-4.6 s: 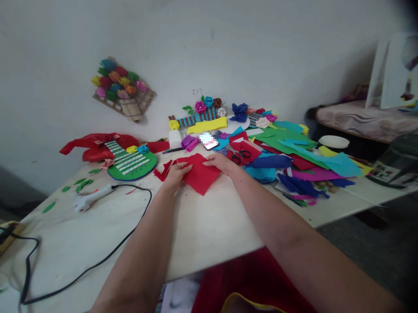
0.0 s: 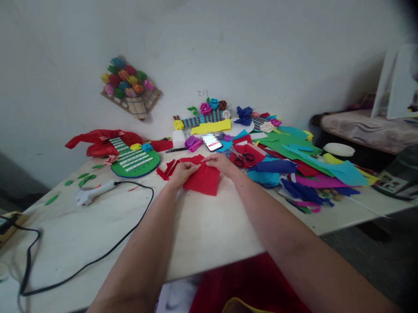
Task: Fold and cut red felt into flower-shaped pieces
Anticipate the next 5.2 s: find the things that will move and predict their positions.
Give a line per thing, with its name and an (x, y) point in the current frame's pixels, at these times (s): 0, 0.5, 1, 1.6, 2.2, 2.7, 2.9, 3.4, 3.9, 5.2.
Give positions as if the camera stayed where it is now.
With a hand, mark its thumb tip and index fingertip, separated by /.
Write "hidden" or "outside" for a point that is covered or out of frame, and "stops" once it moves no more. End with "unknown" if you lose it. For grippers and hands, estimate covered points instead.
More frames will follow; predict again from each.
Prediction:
left hand: (201, 166)/(198, 170) (201, 166)/(198, 170) (198, 165)/(193, 175) (203, 170)/(198, 175) (196, 169)/(188, 177) (205, 171)/(196, 176) (201, 165)/(192, 171) (196, 161)/(194, 167) (194, 162)/(192, 168) (190, 163)/(188, 168)
right hand: (206, 164)/(203, 162) (203, 164)/(205, 167) (203, 164)/(205, 166) (203, 166)/(206, 168) (206, 162)/(209, 164) (203, 163)/(204, 166) (210, 150)/(207, 158) (199, 167)/(199, 163) (200, 163)/(200, 164) (205, 166)/(198, 162)

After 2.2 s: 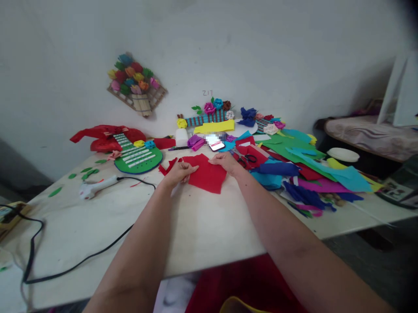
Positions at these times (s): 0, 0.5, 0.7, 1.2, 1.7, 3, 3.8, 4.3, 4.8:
left hand: (198, 168)/(190, 176) (207, 170)/(198, 175) (203, 164)/(194, 170) (198, 160)/(197, 166) (197, 160)/(194, 167) (192, 161)/(190, 166) (193, 160)/(194, 163) (197, 162)/(190, 168) (198, 161)/(192, 169)
right hand: (209, 162)/(211, 163) (205, 162)/(207, 165) (213, 150)/(209, 157) (201, 166)/(202, 162) (203, 162)/(203, 163) (207, 165)/(200, 161) (209, 166)/(199, 163) (208, 167)/(199, 165) (206, 158)/(203, 161)

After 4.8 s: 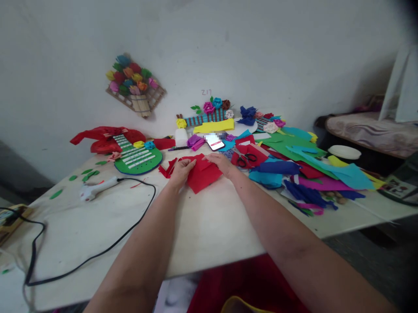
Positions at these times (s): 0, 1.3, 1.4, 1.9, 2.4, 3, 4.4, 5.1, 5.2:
red felt square: (202, 176) (202, 178) (202, 178) (202, 177) (203, 178) (203, 178) (205, 166) (207, 172) (207, 172)
left hand: (198, 161)/(192, 169) (200, 163)/(200, 166) (200, 164)/(200, 166) (199, 161)/(200, 166) (196, 159)/(197, 166) (200, 164)/(199, 168) (197, 157)/(195, 161) (202, 162)/(198, 170) (202, 161)/(197, 170)
right hand: (206, 157)/(203, 161) (202, 163)/(208, 168) (202, 163)/(207, 168) (203, 164)/(207, 167) (203, 164)/(205, 167) (203, 162)/(210, 166) (200, 164)/(203, 161) (202, 174)/(200, 167) (201, 173)/(200, 167)

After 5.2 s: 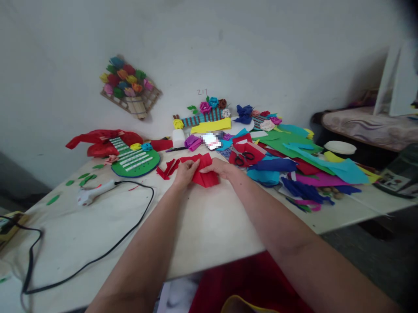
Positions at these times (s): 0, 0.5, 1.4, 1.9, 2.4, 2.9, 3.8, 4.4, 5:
left hand: (200, 161)/(195, 170) (193, 158)/(193, 165) (190, 159)/(190, 164) stops
right hand: (199, 173)/(198, 167) (199, 162)/(202, 164) (201, 161)/(197, 156) (203, 164)/(195, 159) (203, 165)/(197, 164) (204, 163)/(198, 164) (197, 163)/(201, 166) (195, 168)/(199, 168) (196, 172)/(203, 172)

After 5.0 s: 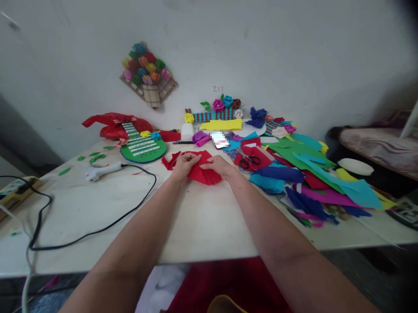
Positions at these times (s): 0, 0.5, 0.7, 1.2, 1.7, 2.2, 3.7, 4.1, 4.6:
red felt square: (204, 173) (204, 174) (204, 173) (203, 170) (203, 170) (198, 159) (201, 167) stops
left hand: (201, 157)/(197, 161) (202, 158)/(195, 163) (202, 158)/(196, 162) (200, 155)/(197, 160) (201, 156)/(198, 161) (189, 149)/(188, 154) (199, 161)/(190, 166) (199, 162)/(193, 166) (196, 165)/(194, 163)
right hand: (200, 168)/(206, 168) (199, 166)/(208, 168) (201, 162)/(205, 167) (202, 162)/(205, 166) (203, 160)/(205, 164) (208, 151)/(203, 159) (207, 164)/(208, 164) stops

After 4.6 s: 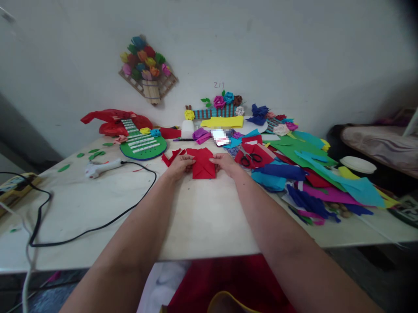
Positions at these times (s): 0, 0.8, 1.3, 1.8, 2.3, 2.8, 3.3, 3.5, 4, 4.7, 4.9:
left hand: (197, 162)/(194, 161) (198, 162)/(196, 160) (196, 162)/(197, 158) (195, 162)/(197, 159) (200, 163)/(200, 157) (202, 162)/(203, 155) (204, 160)/(201, 163) (204, 159)/(199, 162) (204, 159)/(201, 162) (205, 163)/(203, 156) (206, 163)/(203, 157)
right hand: (208, 160)/(210, 161) (210, 161)/(210, 160) (210, 161)/(208, 157) (212, 161)/(207, 158) (208, 161)/(207, 158) (207, 159)/(209, 163) (206, 161)/(206, 162) (206, 160)/(206, 162) (206, 158)/(206, 161) (211, 147)/(208, 157) (205, 156)/(210, 161)

